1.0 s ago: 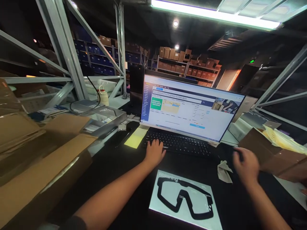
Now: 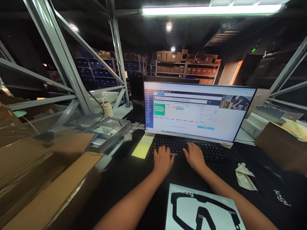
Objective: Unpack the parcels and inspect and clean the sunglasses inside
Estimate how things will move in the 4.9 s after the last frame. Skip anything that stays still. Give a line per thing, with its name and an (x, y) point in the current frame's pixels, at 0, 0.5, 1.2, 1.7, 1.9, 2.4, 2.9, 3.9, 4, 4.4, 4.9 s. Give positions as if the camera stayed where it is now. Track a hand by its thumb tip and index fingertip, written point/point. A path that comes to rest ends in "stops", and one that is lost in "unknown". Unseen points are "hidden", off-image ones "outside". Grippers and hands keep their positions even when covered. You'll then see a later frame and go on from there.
right hand: (184, 148)/(185, 143) (188, 146)/(190, 139) (179, 152)/(179, 149) (180, 153)/(179, 144) (181, 152)/(178, 146) (176, 154)/(173, 150) (178, 151)/(176, 148) (187, 150)/(185, 151) (188, 151)/(183, 152) (179, 154)/(175, 150) (181, 153)/(177, 150)

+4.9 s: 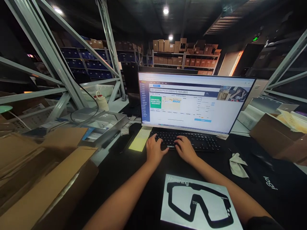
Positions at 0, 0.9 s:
right hand: (177, 145)/(174, 143) (172, 145)/(170, 138)

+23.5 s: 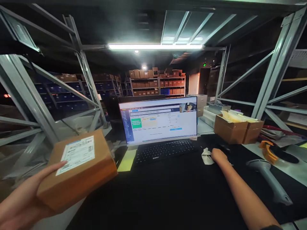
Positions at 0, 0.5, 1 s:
brown cardboard parcel with shipping label: (78, 167) (87, 168) (96, 168)
black computer mouse: (223, 151) (224, 150) (230, 145)
right hand: (209, 155)/(212, 153) (210, 155)/(212, 152) (228, 144)/(227, 143)

